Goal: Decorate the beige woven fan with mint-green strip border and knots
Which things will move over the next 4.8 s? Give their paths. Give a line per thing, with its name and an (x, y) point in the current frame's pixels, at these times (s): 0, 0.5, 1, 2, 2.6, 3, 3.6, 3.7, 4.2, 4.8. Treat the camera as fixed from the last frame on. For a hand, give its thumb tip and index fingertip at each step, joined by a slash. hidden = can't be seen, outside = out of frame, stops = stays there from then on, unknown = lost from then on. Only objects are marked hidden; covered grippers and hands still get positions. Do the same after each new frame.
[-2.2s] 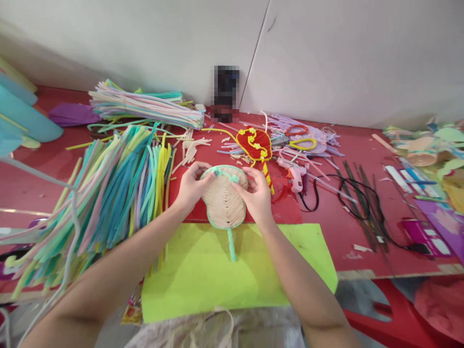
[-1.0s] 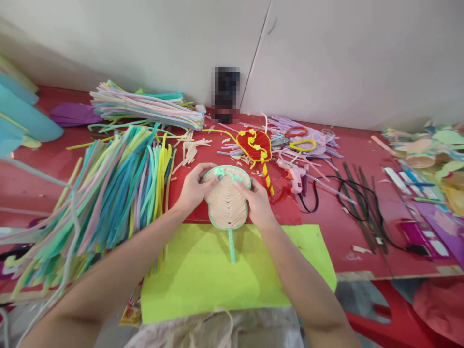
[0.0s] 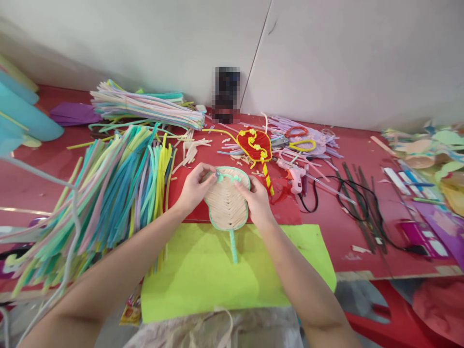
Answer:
right hand: (237, 184)/(239, 180) (237, 183)/(240, 181) (237, 182)/(239, 179) (239, 182)/(240, 180) (238, 183)/(240, 184) (250, 192)/(244, 182) (239, 202)/(229, 196) (236, 203)/(226, 198) (230, 207)/(219, 201) (231, 209)/(218, 202)

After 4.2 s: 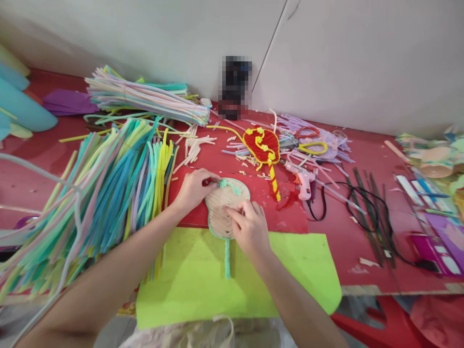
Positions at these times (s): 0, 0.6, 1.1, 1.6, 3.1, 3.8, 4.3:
right hand: (234, 213)/(222, 206) (235, 215)/(221, 207) (240, 223)/(222, 217) (246, 229)/(230, 225) (252, 219)/(244, 207) (242, 206)/(241, 190) (240, 206)/(237, 193)

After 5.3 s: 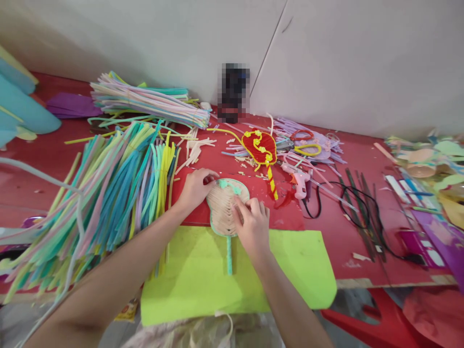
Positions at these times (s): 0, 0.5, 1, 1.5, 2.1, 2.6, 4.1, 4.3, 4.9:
right hand: (234, 209)/(234, 197) (232, 210)/(234, 201) (222, 214)/(225, 202) (219, 217)/(218, 206) (229, 222)/(225, 213) (238, 221)/(235, 215) (238, 217)/(239, 205) (229, 210)/(235, 197) (220, 220)/(223, 207)

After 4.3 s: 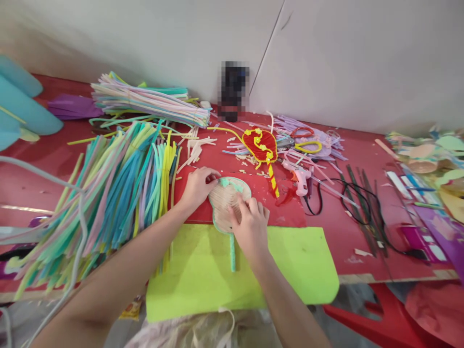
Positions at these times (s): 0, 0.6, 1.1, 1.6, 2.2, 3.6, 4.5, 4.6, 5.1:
left hand: (216, 181)/(220, 177) (216, 181)/(220, 177) (217, 180)/(220, 177) (217, 181)/(220, 177) (217, 181)/(220, 177) (216, 181)/(220, 178) (221, 175)/(221, 178) (229, 178)/(228, 180) (202, 164)/(203, 161)
right hand: (231, 208)/(237, 195) (222, 218)/(225, 205) (226, 223)/(224, 210) (233, 234)/(230, 221) (245, 226)/(241, 218) (230, 230)/(226, 218) (271, 185)/(274, 187) (279, 178)/(281, 180) (226, 175)/(225, 176)

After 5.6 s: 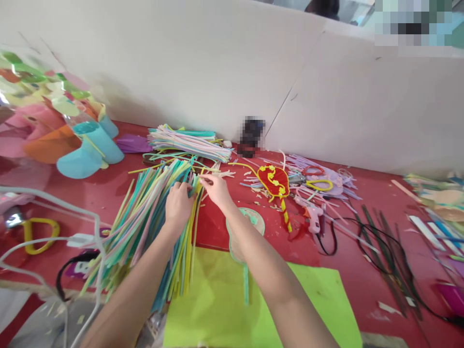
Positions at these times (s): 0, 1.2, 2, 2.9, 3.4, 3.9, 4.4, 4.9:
long mint-green pipe cleaner: hidden (282, 124) (208, 232) (218, 232) (216, 254) (217, 252) (215, 242) (201, 253)
left hand: (194, 193)/(191, 188) (237, 215)/(235, 200) (235, 226)/(238, 223) (255, 238)/(259, 232) (239, 224)/(244, 218) (233, 176)/(245, 163) (234, 238)/(243, 223) (235, 247)/(246, 252)
right hand: (201, 180)/(197, 178) (356, 178)/(351, 180) (290, 223)/(293, 209) (276, 232)/(272, 227) (258, 239)/(252, 233) (263, 239)/(257, 232) (258, 239)/(253, 233) (254, 244)/(246, 237)

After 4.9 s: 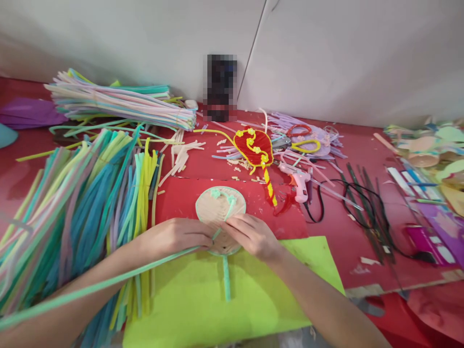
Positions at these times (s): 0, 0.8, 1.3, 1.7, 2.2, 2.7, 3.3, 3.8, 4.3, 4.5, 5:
small curled mint-green knot decoration: (223, 195) (223, 195) (223, 195) (223, 195) (223, 195) (223, 195) (223, 195) (223, 195) (234, 176) (229, 192) (225, 193)
long mint-green pipe cleaner: (149, 267) (151, 266) (151, 268) (161, 277) (197, 278) (204, 280) (134, 329) (271, 329) (284, 331) (276, 331) (256, 326)
left hand: (203, 246)/(218, 249) (203, 244)/(215, 250) (202, 243)/(212, 249) (201, 238)/(211, 244) (205, 244)/(214, 245) (205, 250)/(213, 249) (214, 268)/(226, 266) (219, 175)/(218, 172) (221, 176)/(221, 174) (215, 189)/(219, 190) (220, 197)/(216, 188)
right hand: (231, 233)/(220, 225) (234, 229)/(223, 224) (232, 226)/(224, 221) (233, 224)/(224, 218) (232, 223)/(222, 218) (242, 228)/(229, 218) (241, 220)/(235, 220) (276, 232)/(268, 235) (309, 250)/(304, 250) (305, 250)/(299, 248) (292, 240)/(288, 240)

